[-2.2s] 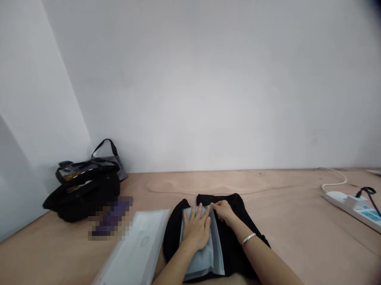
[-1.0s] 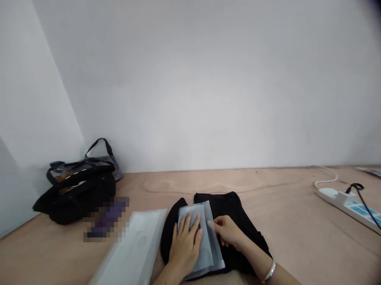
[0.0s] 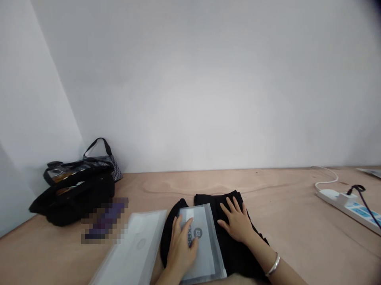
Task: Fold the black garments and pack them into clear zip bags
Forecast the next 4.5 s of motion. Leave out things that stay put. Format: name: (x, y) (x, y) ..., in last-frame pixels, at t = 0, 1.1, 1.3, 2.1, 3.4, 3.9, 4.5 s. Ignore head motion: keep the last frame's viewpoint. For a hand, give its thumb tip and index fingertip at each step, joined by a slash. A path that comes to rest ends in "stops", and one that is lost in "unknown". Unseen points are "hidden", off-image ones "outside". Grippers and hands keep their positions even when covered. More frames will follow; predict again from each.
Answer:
black balaclava: (221, 234) (221, 234) (217, 241) (214, 236) (219, 238) stops
left hand: (192, 238)/(192, 219) (148, 235)/(147, 221) (189, 233)/(190, 218) (193, 230)/(189, 217) (205, 218)/(195, 202) (203, 222)/(198, 206) (194, 200)/(194, 195)
right hand: (220, 219)/(221, 203) (222, 217)/(223, 203) (237, 211)/(235, 203) (228, 202)/(225, 194) (240, 221)/(226, 205) (227, 220)/(222, 207) (237, 202)/(227, 197)

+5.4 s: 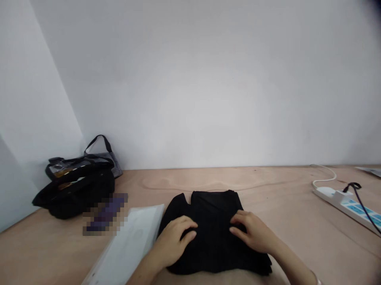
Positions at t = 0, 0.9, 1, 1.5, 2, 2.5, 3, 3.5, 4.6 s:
black balaclava: (211, 231) (207, 231) (208, 231) (211, 227) (207, 205) (204, 181) (207, 188) (207, 235) (204, 237)
pile of black balaclavas: hidden hidden hidden (210, 230) (207, 207) (204, 181) stops
left hand: (191, 236)/(197, 228) (200, 244)/(199, 222) (200, 244)/(199, 221) (197, 260)/(198, 236) (201, 233)/(195, 211) (193, 195)/(196, 186) (192, 206)/(196, 200) (195, 259)/(198, 247) (188, 223)/(180, 211)
right hand: (233, 233)/(229, 227) (205, 204)/(208, 196) (205, 205)/(209, 196) (220, 260)/(216, 233) (211, 236)/(211, 218) (212, 197)/(210, 186) (223, 206)/(216, 197) (227, 258)/(222, 246) (214, 229)/(216, 210)

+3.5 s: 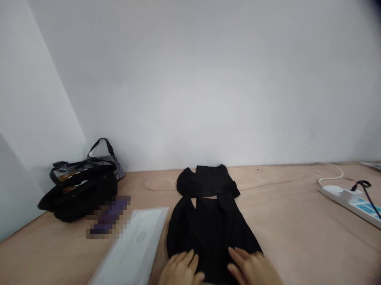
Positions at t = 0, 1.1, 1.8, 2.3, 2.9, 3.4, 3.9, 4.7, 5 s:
black balaclava: (210, 236) (207, 238) (208, 237) (209, 237) (211, 239) (210, 221) stops
left hand: (197, 261)/(201, 249) (190, 224)/(182, 212) (200, 248)/(198, 224) outside/(184, 277) (184, 254)/(189, 262) (189, 203)/(189, 205) (203, 218)/(203, 208) (187, 216)/(187, 207) (179, 221)/(182, 207)
right hand: (230, 260)/(225, 247) (216, 230)/(218, 210) (224, 253)/(220, 224) (245, 284)/(244, 275) (270, 270)/(252, 268) (237, 205)/(231, 203) (217, 220)/(215, 208) (222, 231)/(223, 212) (212, 223)/(211, 209)

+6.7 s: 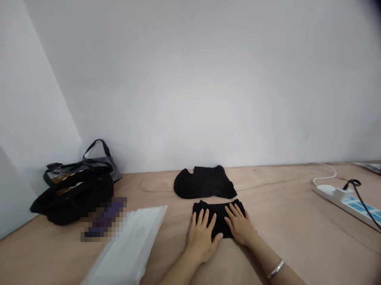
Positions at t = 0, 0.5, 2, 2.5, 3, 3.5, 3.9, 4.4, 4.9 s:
black balaclava: (219, 219) (217, 219) (206, 214) (207, 217) (207, 218) (207, 218) (207, 218) (208, 230) (206, 229)
left hand: (221, 232)/(217, 214) (204, 247)/(187, 220) (204, 248)/(188, 221) (208, 237)/(207, 208) (205, 235)/(207, 215) (203, 236)/(207, 219) (206, 245)/(207, 219) (197, 217)/(196, 206) (202, 228)/(203, 213)
right hand: (226, 218)/(225, 207) (225, 218)/(225, 207) (209, 230)/(199, 216) (214, 234)/(209, 211) (215, 234)/(208, 215) (222, 235)/(209, 217) (222, 231)/(212, 220) (216, 210)/(214, 207) (211, 236)/(206, 216)

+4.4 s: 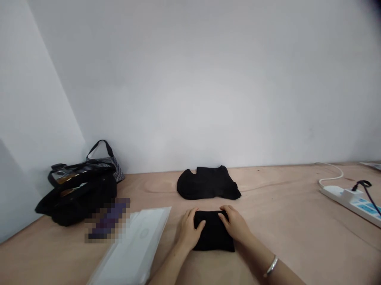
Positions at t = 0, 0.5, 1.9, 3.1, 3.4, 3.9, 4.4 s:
black balaclava: (213, 231) (211, 230) (222, 227) (221, 228) (221, 229) (222, 248) (222, 250)
clear zip bag with printed logo: (136, 244) (136, 244) (142, 235) (192, 235) (193, 234) (201, 212) (202, 215)
left hand: (202, 218)/(200, 207) (207, 230)/(208, 214) (162, 224)/(161, 222) (204, 220)/(208, 224) (204, 218)/(208, 222) (213, 221)/(217, 225) (211, 242)/(216, 227)
right hand: (221, 211)/(219, 208) (217, 238)/(211, 218) (221, 247)/(217, 220) (214, 238)/(206, 216) (211, 239)/(202, 219) (224, 220)/(224, 220) (236, 274)/(220, 237)

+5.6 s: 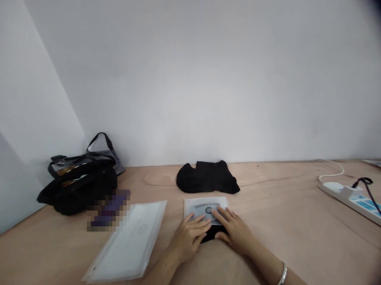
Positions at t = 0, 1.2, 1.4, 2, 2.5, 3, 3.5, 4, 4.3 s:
black balaclava: (211, 230) (208, 220) (205, 219) (208, 214) (209, 216) (208, 217) (208, 217) (251, 223) (276, 210)
clear zip bag with printed logo: (207, 213) (208, 215) (208, 216) (208, 212) (209, 215) (208, 215) (208, 216) (252, 224) (278, 211)
left hand: (206, 236)/(215, 225) (196, 240)/(202, 215) (178, 239)/(192, 216) (183, 231)/(189, 236) (178, 230)/(186, 233) (202, 220)/(203, 206) (201, 219)/(201, 205) (198, 217)/(199, 209) (201, 220)/(201, 211)
right hand: (216, 237)/(213, 211) (220, 232)/(214, 215) (203, 241)/(200, 227) (188, 237)/(188, 237) (238, 230)/(239, 238) (214, 226)/(208, 208) (206, 235)/(201, 210) (228, 232)/(231, 214) (251, 201)/(259, 196)

